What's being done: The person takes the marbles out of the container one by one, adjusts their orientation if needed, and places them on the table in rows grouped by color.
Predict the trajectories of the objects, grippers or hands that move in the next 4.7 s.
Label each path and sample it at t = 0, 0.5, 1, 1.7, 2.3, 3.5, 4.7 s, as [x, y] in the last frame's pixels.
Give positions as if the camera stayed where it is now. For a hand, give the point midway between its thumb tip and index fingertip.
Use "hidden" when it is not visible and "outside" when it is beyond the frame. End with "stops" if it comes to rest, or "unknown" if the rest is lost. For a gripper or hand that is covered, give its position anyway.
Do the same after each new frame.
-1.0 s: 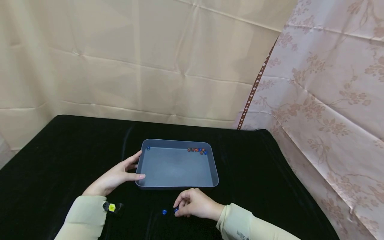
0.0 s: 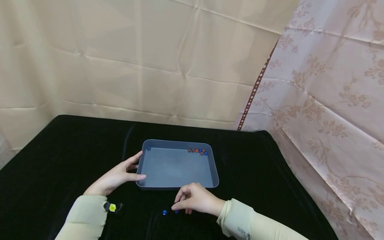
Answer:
right hand: [175, 206] [172, 193] [169, 183] [162, 166] [158, 157] [154, 143] [151, 147]

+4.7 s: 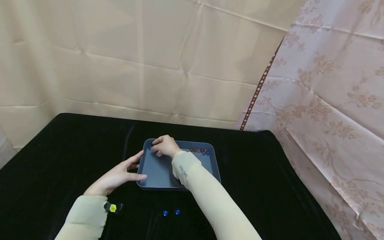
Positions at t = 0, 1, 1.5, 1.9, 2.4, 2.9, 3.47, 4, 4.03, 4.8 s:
light blue glass marble: [150, 147] [150, 147] [150, 149] [149, 149] [149, 149] [150, 142] [154, 138] [162, 142] [163, 142] [176, 151]
right hand: [152, 146] [148, 150] [147, 152] [147, 153] [148, 150] [150, 142] [154, 139] [162, 143] [162, 143] [176, 152]

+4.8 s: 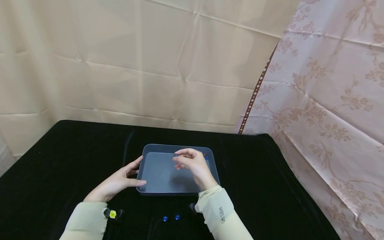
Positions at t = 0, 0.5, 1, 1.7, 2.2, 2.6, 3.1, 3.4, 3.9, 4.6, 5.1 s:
light blue glass marble: [176, 155] [180, 163] [181, 171] [181, 184] [182, 195] [185, 203] [188, 209] [189, 212] stops
right hand: [176, 156] [180, 163] [181, 171] [180, 185] [181, 196] [185, 203] [188, 211] [189, 213] stops

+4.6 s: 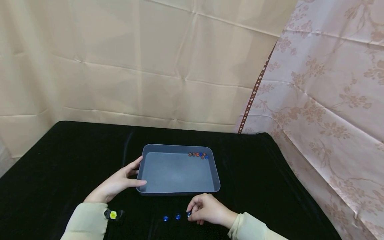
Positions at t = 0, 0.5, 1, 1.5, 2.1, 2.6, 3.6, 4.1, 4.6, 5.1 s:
right hand: [189, 216] [188, 216] [190, 211] [191, 194] [194, 171] [192, 159] [190, 142] [189, 142] [189, 148] [188, 152]

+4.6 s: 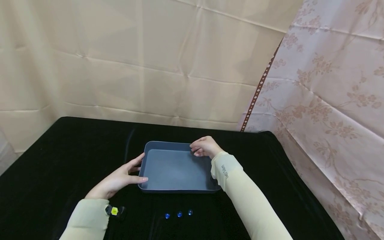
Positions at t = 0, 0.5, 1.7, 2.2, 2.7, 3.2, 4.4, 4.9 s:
right hand: [191, 146] [191, 150] [192, 153] [190, 153] [191, 154] [190, 154] [190, 149] [191, 148]

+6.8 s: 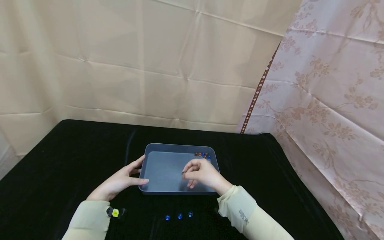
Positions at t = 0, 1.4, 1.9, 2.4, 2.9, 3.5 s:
amber glass marble: [184, 174] [180, 190] [178, 198] [174, 209] [172, 216] [169, 222]
right hand: [184, 174] [180, 192] [177, 201] [175, 211] [172, 219] [169, 223]

